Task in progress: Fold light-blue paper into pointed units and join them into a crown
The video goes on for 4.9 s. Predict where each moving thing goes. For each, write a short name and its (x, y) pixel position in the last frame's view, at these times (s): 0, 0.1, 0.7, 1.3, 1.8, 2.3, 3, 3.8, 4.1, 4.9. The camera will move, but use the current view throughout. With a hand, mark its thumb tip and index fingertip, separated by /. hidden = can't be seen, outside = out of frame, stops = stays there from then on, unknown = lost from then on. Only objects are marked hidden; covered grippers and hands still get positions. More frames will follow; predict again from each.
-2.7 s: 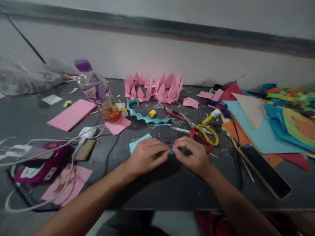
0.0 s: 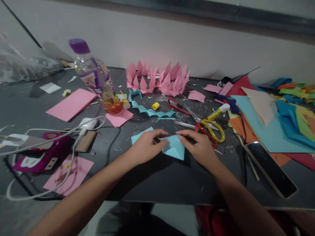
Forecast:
folded light-blue paper unit: (174, 147) (171, 150) (172, 158) (171, 158) (173, 158) (173, 158) (172, 158) (172, 158) (172, 158) (167, 156)
left hand: (167, 141)/(171, 138) (168, 142)/(170, 141) (166, 149)/(165, 149) (163, 151)/(163, 152) (161, 154)/(158, 157) (162, 156)/(166, 150) (161, 157)/(162, 154) (162, 158)/(165, 150) (160, 157)/(163, 152) (162, 157)/(156, 159)
right hand: (180, 137)/(175, 136) (177, 140)/(172, 139) (173, 146)/(169, 149) (176, 151)/(169, 150) (176, 151)/(170, 149) (175, 149)/(169, 149) (177, 152)/(170, 150) (176, 152)/(167, 148) (176, 150)/(169, 149) (170, 169)/(167, 160)

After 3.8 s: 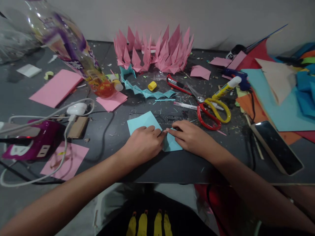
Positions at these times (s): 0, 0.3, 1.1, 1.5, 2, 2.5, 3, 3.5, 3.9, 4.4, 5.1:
folded light-blue paper unit: (171, 142) (171, 141) (165, 140) (168, 136) (167, 128) (166, 125) stops
left hand: (160, 141)/(164, 134) (158, 141)/(162, 136) (160, 141)/(154, 143) (159, 148)/(159, 146) (159, 142)/(159, 139) (156, 143)/(162, 136) (159, 147)/(162, 137) (159, 149)/(163, 138) (160, 151)/(165, 137) stops
right hand: (175, 135)/(165, 132) (175, 133)/(168, 132) (169, 153)/(165, 143) (175, 151)/(170, 141) (171, 145)/(166, 143) (175, 138)/(171, 139) (173, 136)/(171, 138) (172, 132)/(173, 135) stops

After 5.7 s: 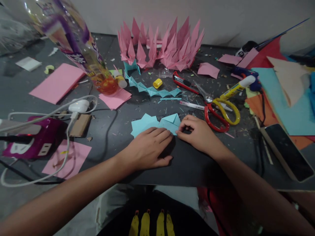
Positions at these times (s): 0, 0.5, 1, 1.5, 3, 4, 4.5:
folded light-blue paper unit: (170, 124) (171, 124) (170, 125) (170, 124) (175, 129) (173, 133) (172, 137)
left hand: (172, 158)/(171, 140) (173, 157)/(172, 139) (166, 151)/(168, 138) (166, 145)/(167, 137) (165, 136)/(164, 134) (174, 122)/(178, 117) (177, 124)/(176, 123)
right hand: (178, 132)/(180, 134) (179, 133)/(182, 133) (182, 134)/(182, 134) (181, 134)/(180, 134) (191, 129)/(184, 136) (186, 134)/(184, 131) (180, 139)/(180, 127)

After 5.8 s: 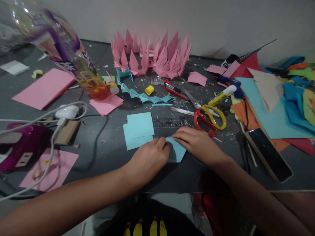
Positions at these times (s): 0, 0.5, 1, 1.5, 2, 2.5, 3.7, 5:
folded light-blue paper unit: (175, 149) (173, 151) (174, 150) (174, 150) (174, 151) (175, 150) (178, 139) (176, 133)
left hand: (160, 153)/(164, 150) (162, 147)/(166, 142) (161, 148)/(163, 144) (163, 147)/(167, 140) (165, 147)/(167, 139) (166, 146)/(159, 144) (166, 147)/(167, 146) (176, 162)/(176, 148)
right hand: (175, 139)/(171, 141) (179, 144)/(171, 142) (178, 144)/(170, 143) (178, 144)/(170, 143) (177, 142)/(173, 142) (181, 141)/(177, 142) (186, 136)/(180, 144) (185, 139)/(185, 143)

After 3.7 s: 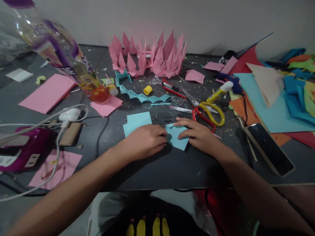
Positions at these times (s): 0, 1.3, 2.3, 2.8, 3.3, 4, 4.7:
folded light-blue paper unit: (177, 136) (174, 131) stops
left hand: (165, 144)/(166, 144) (176, 159)/(175, 145) (178, 162)/(177, 145) (180, 162)/(178, 143) (179, 161)/(176, 145) (178, 158)/(175, 146) (182, 167)/(178, 146)
right hand: (185, 133)/(179, 142) (183, 137)/(184, 140) stops

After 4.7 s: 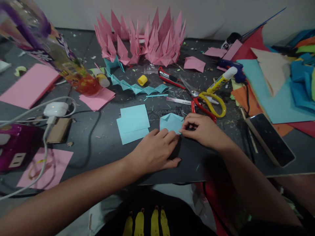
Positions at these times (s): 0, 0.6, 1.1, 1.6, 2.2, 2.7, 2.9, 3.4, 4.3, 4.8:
left hand: (180, 161)/(175, 140) (181, 162)/(175, 142) (171, 138)/(175, 133) (170, 134)/(176, 133) (166, 147)/(171, 140) (167, 148)/(171, 142) (164, 146)/(171, 141) (165, 147)/(171, 141) (164, 131)/(168, 123) (163, 116)/(166, 112)
right hand: (180, 131)/(183, 133) (183, 131)/(185, 129) (186, 130)/(184, 132) (179, 132)/(182, 132) (179, 132)/(183, 132) (179, 133)/(182, 133) (179, 133)/(182, 133) (179, 133)/(182, 133) (176, 134)/(169, 122) (179, 120)/(175, 117)

